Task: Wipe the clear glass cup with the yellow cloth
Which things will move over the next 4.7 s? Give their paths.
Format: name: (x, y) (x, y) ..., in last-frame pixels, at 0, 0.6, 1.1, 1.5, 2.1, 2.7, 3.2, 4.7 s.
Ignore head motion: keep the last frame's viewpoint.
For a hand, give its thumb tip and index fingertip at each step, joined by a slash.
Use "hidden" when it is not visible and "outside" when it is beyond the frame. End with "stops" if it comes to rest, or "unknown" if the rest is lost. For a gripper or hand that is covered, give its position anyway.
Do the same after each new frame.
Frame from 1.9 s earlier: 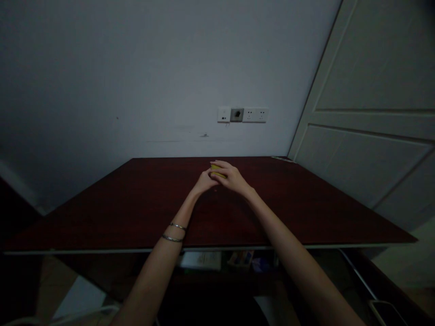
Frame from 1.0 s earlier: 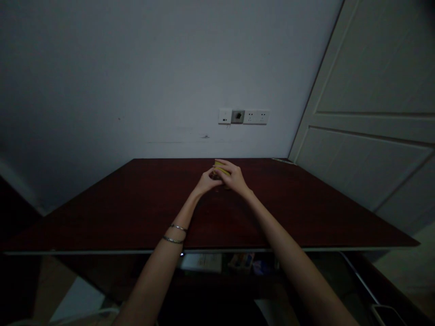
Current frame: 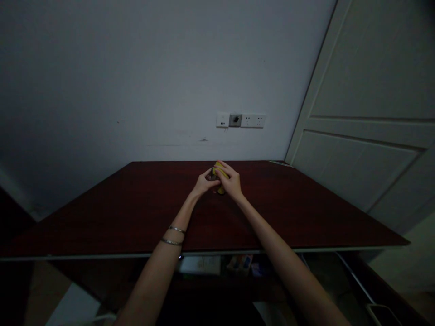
yellow cloth: (220, 173) (223, 178) (224, 179) (224, 184) (222, 184) (226, 179) (222, 179) (217, 169)
left hand: (222, 182)/(218, 169) (216, 174)/(218, 181) (215, 174)/(219, 182) (220, 180)/(219, 174) (222, 183)/(217, 170) (225, 184)/(220, 169) (221, 179)/(216, 167) (221, 181)/(217, 171)
right hand: (219, 170)/(215, 165) (221, 172)/(220, 164) (216, 182)/(220, 166) (220, 175)/(219, 172) (224, 167)/(220, 167) (220, 168)/(215, 164) (215, 164)/(212, 160) (210, 169)/(206, 168)

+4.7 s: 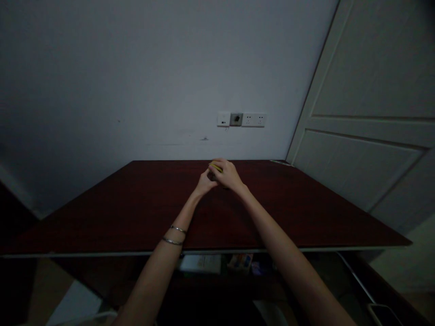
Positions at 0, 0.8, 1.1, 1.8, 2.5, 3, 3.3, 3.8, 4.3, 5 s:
clear glass cup: (212, 176) (214, 173) (218, 175) (215, 175) (221, 174) (218, 175) (216, 175) (217, 175) (219, 175) (213, 176)
yellow cloth: (217, 168) (221, 170) (225, 177) (225, 176) (229, 178) (226, 179) (225, 177) (226, 172) (227, 171) (217, 168)
right hand: (211, 168)/(207, 167) (214, 165)/(211, 163) (222, 163)/(218, 162) (221, 178)/(222, 162) (225, 170)/(227, 165) (223, 170)/(223, 166) (224, 169)/(220, 164) (220, 167)/(216, 164) (219, 164)/(216, 163) (212, 171)/(208, 169)

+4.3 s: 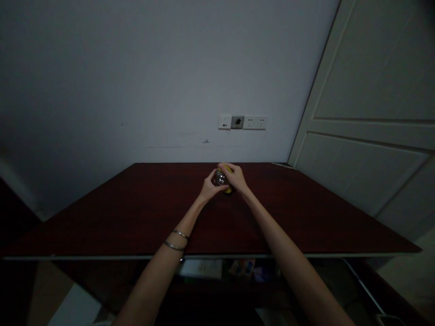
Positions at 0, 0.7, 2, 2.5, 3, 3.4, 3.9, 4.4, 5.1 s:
yellow cloth: (228, 174) (218, 171) (225, 176) (224, 176) (218, 177) (227, 178) stops
left hand: (229, 186)/(222, 169) (226, 183)/(221, 173) (223, 180)/(218, 171) (227, 185)/(221, 173) (225, 185)/(218, 174) (228, 187)/(220, 174) (224, 180)/(220, 176) (221, 178)/(221, 181) (221, 184)/(220, 176)
right hand: (221, 167)/(218, 166) (214, 174)/(210, 172) (219, 171)/(216, 165) (219, 178)/(215, 173) (216, 183)/(210, 180) (220, 168)/(218, 165) (227, 179)/(223, 164) (219, 187)/(222, 165) (225, 175)/(225, 168)

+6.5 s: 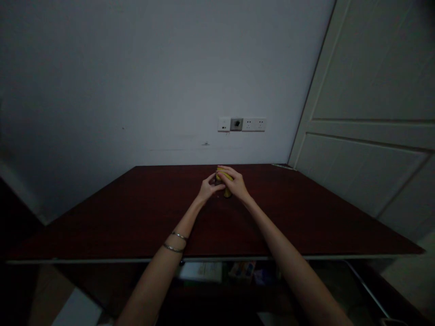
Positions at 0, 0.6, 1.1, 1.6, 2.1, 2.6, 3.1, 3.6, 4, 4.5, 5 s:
yellow cloth: (225, 178) (220, 178) (221, 177) (222, 176) (218, 173) (218, 172) (228, 182) (226, 182) (225, 180) (226, 181) (229, 183)
left hand: (225, 186)/(220, 173) (221, 180)/(217, 172) (223, 182)/(218, 172) (223, 183)/(218, 171) (223, 185)/(219, 174) (223, 185)/(219, 175) (228, 188)/(222, 175) (221, 179)/(220, 177) (218, 178)/(219, 185) (214, 176)/(221, 187) (223, 189)/(216, 172)
right hand: (221, 175)/(216, 171) (216, 168)/(213, 167) (219, 170)/(216, 167) (217, 172)/(214, 169) (215, 177)/(211, 174) (213, 175)/(210, 173) (223, 167)/(221, 170) (225, 173)/(222, 166) (221, 188)/(222, 167) (218, 186)/(222, 168) (224, 175)/(223, 171)

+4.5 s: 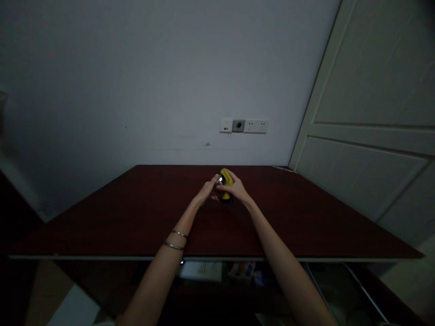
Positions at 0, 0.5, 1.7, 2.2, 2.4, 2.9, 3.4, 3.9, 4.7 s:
clear glass cup: (220, 183) (223, 180) (217, 180) (211, 176) (213, 178) (217, 178) (219, 179) (223, 179) (217, 180)
yellow cloth: (227, 181) (230, 184) (225, 178) (218, 172) (220, 174) (222, 175) (225, 179) (230, 183) (224, 176)
left hand: (216, 176)/(222, 188) (224, 189)/(217, 173) (226, 185)/(220, 173) (219, 178)/(215, 170) (221, 178)/(216, 171) (225, 182)/(218, 172) (227, 185)/(219, 173) stops
right hand: (220, 187)/(224, 169) (226, 175)/(225, 172) (223, 176)/(218, 174) (215, 168)/(211, 166) (217, 171)/(213, 169) (221, 171)/(217, 169) (226, 174)/(221, 172) (230, 173)/(226, 169) (222, 178)/(219, 174)

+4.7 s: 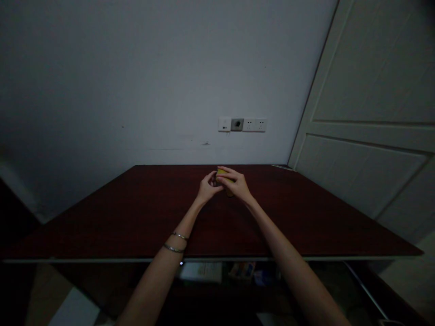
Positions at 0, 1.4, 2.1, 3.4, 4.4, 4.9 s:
yellow cloth: (223, 176) (226, 181) (224, 179) (225, 191) (231, 188) (229, 185)
left hand: (225, 186)/(218, 172) (223, 181)/(219, 175) (220, 179)/(218, 174) (218, 179)/(217, 175) (226, 186)/(216, 172) (228, 189)/(219, 173)
right hand: (221, 178)/(217, 174) (226, 179)/(223, 175) (225, 172)/(222, 168) (222, 177)/(224, 172) (234, 172)/(235, 170) (225, 180)/(224, 175)

